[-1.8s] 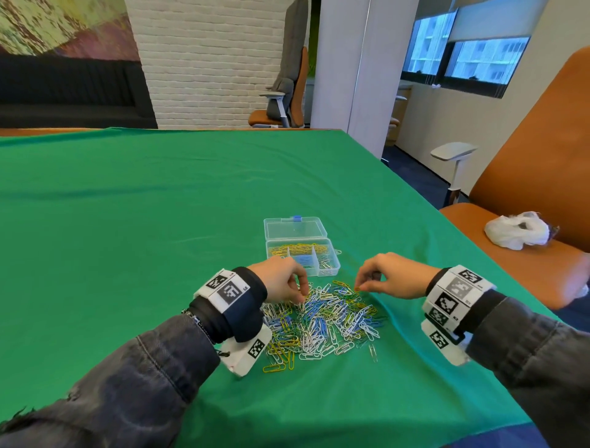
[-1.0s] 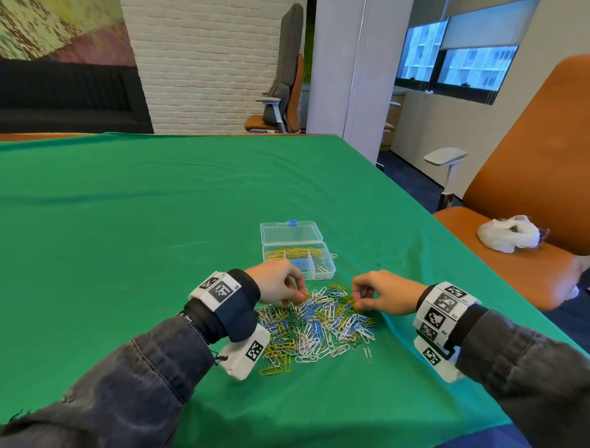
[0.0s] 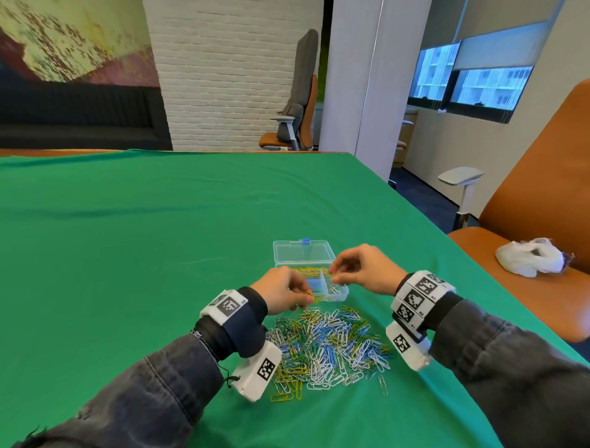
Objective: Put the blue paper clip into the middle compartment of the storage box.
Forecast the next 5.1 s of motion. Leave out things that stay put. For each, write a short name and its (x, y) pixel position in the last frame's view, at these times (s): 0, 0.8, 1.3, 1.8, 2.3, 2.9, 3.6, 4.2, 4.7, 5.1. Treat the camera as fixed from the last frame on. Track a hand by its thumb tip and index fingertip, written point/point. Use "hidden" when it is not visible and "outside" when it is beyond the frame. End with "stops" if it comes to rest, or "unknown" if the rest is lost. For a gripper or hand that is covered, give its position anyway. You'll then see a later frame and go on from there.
yellow paper clip: (318, 298) (292, 261) hidden hidden hidden hidden hidden hidden hidden hidden
left hand: (313, 299)/(309, 302) (291, 256)/(291, 256) (299, 257)/(288, 251) (277, 251)/(274, 252) (289, 291)/(282, 288) (310, 303)/(308, 302) (320, 300)/(319, 301) (342, 308)/(331, 309) (300, 261)/(293, 260) (306, 296)/(302, 284)
right hand: (332, 282)/(331, 275) (330, 266)/(328, 266) (341, 285)/(340, 286) (351, 301)/(350, 303) (358, 308)/(357, 310) (348, 308)/(353, 307) (342, 307)/(342, 303) (341, 316)/(340, 286) (342, 314)/(338, 289) (341, 312)/(341, 304)

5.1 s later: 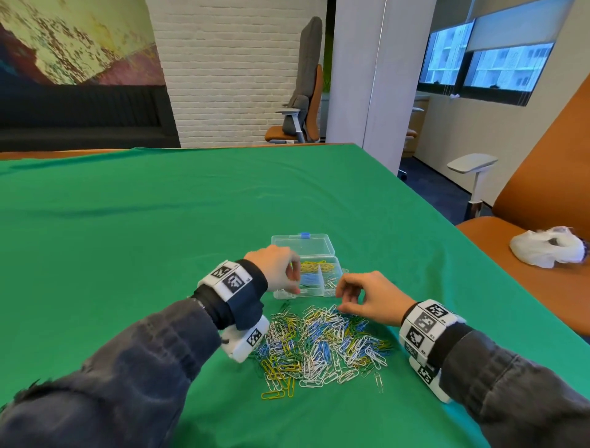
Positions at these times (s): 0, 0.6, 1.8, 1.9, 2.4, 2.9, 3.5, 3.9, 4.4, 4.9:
yellow paper clip: hidden hidden hidden hidden hidden (317, 315) (296, 263) hidden hidden hidden
left hand: (301, 292)/(297, 279) (293, 326)/(289, 320) (318, 331)/(314, 323) (317, 340)/(314, 331) (318, 336)/(314, 329) (317, 319)/(316, 315) (296, 260)/(294, 259) (314, 307)/(312, 306) (318, 317)/(316, 311) (310, 313)/(316, 311)
right hand: (337, 308)/(338, 299) (340, 305)/(342, 304) (332, 310)/(337, 307) (333, 309)/(337, 307) (334, 308)/(338, 309) (335, 307)/(338, 308) (337, 302)/(339, 306) (336, 309)/(336, 312) (335, 322)/(333, 313) (337, 311)/(343, 309)

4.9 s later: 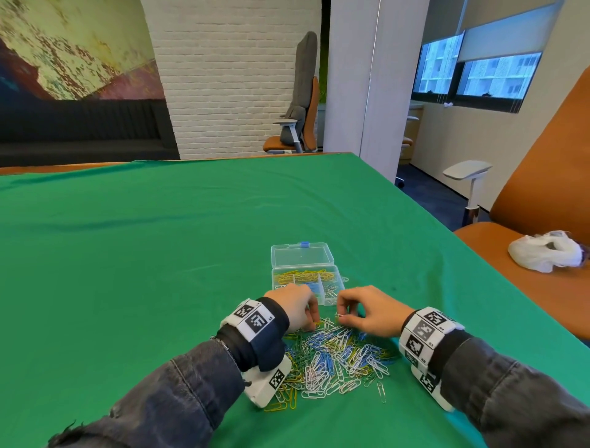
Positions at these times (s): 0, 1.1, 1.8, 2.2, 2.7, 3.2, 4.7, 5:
yellow paper clip: hidden hidden hidden (329, 321) (332, 319) (300, 276) hidden hidden
left hand: (311, 323)/(317, 321) (320, 309)/(314, 311) (315, 339)/(312, 328) (325, 328)/(322, 316) (332, 320)/(327, 318) (301, 275)/(293, 277) (282, 337)/(278, 327) (293, 329)/(293, 315)
right hand: (338, 319)/(344, 317) (343, 305)/(335, 305) (339, 315)/(341, 314) (337, 322)/(336, 318) (338, 317)/(338, 311) (339, 306)/(338, 307) (341, 308)/(340, 313) (339, 309)/(340, 313)

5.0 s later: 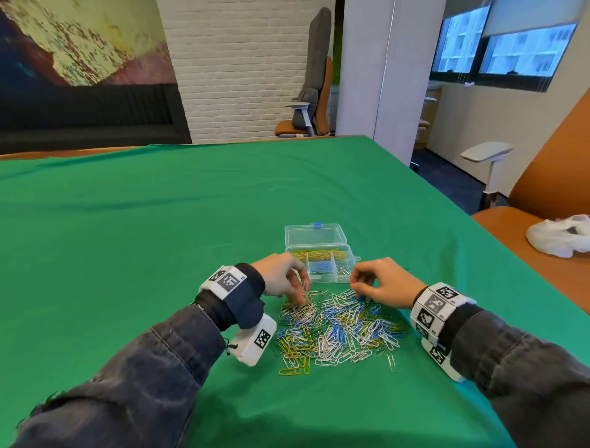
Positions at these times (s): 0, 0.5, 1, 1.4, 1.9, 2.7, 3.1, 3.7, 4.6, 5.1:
yellow paper clip: hidden hidden hidden hidden (314, 291) (340, 285) (341, 281) (336, 279) (309, 251) hidden
left hand: (307, 303)/(307, 290) (306, 288)/(305, 279) (312, 298)/(308, 287) (309, 301)/(307, 294) (316, 287)/(312, 284) (350, 278)/(347, 275) (348, 275)/(347, 272) (338, 271)/(333, 270) (312, 244)/(310, 243) (320, 240)/(318, 240)
right hand: (352, 285)/(352, 289) (353, 284)/(354, 289) (353, 285)/(354, 290) (353, 284)/(354, 290) (353, 284)/(354, 290) (344, 292)/(344, 292) (343, 296)/(344, 291) (348, 281)/(348, 285) (353, 275)/(355, 283) (352, 276)/(354, 284)

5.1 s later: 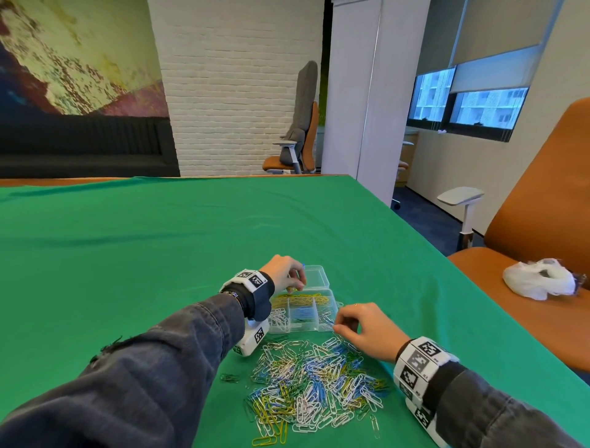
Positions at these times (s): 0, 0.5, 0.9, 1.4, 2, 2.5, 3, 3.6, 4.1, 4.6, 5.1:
left hand: (302, 285)/(300, 285) (305, 288)/(305, 288) (308, 284)/(307, 286) (318, 299)/(311, 302) (296, 329)/(291, 324) (268, 387)/(263, 361) (294, 358)/(285, 348) (314, 295)/(307, 295) (298, 314)/(295, 313) (291, 374)/(285, 359) (289, 361)/(286, 351)
right hand: (333, 326)/(335, 334) (333, 328)/(336, 336) (331, 324)/(335, 333) (332, 320)/(334, 326) (333, 343)/(332, 344) (347, 346)/(340, 345) (334, 341)/(334, 339) (333, 336)/(335, 314) (334, 336)/(334, 325) (328, 352)/(330, 350) (321, 364)/(315, 359)

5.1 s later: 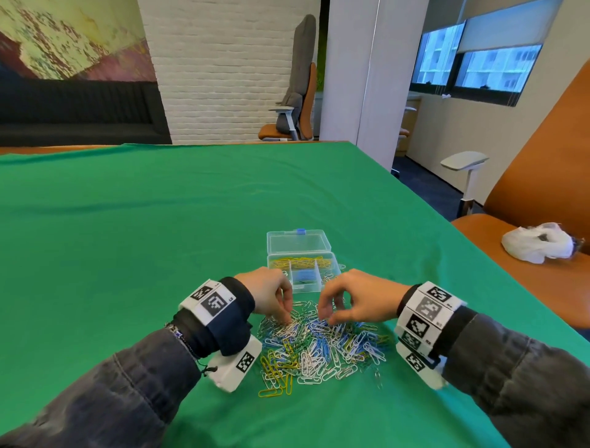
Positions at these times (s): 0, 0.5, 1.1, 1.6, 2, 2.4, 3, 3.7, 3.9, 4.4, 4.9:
white paper clip: hidden (313, 327) (292, 270) hidden hidden hidden hidden hidden hidden hidden hidden
white paper clip: hidden hidden hidden hidden (298, 309) (303, 303) (305, 299) (298, 272) (285, 263) (280, 266) (301, 270)
white paper clip: hidden hidden hidden hidden hidden hidden (295, 303) (292, 277) (282, 272) (276, 274) (290, 277)
left hand: (292, 320)/(290, 310) (294, 324)/(286, 311) (290, 329)/(285, 320) (291, 312)/(283, 307) (296, 312)/(288, 304) (291, 311)/(286, 303) (292, 312)/(287, 305) (277, 310)/(269, 305) (274, 303)/(266, 299) (274, 276)/(274, 266) (290, 280)/(287, 286)
right hand: (325, 321)/(319, 317) (313, 334)/(319, 326) (294, 268)/(300, 267) (293, 302)/(292, 299) (297, 303)/(297, 304) (305, 296)/(308, 302) (311, 294)/(314, 298) (305, 267)/(309, 274) (290, 258)/(294, 264) (283, 257)/(285, 265) (310, 268)/(311, 274)

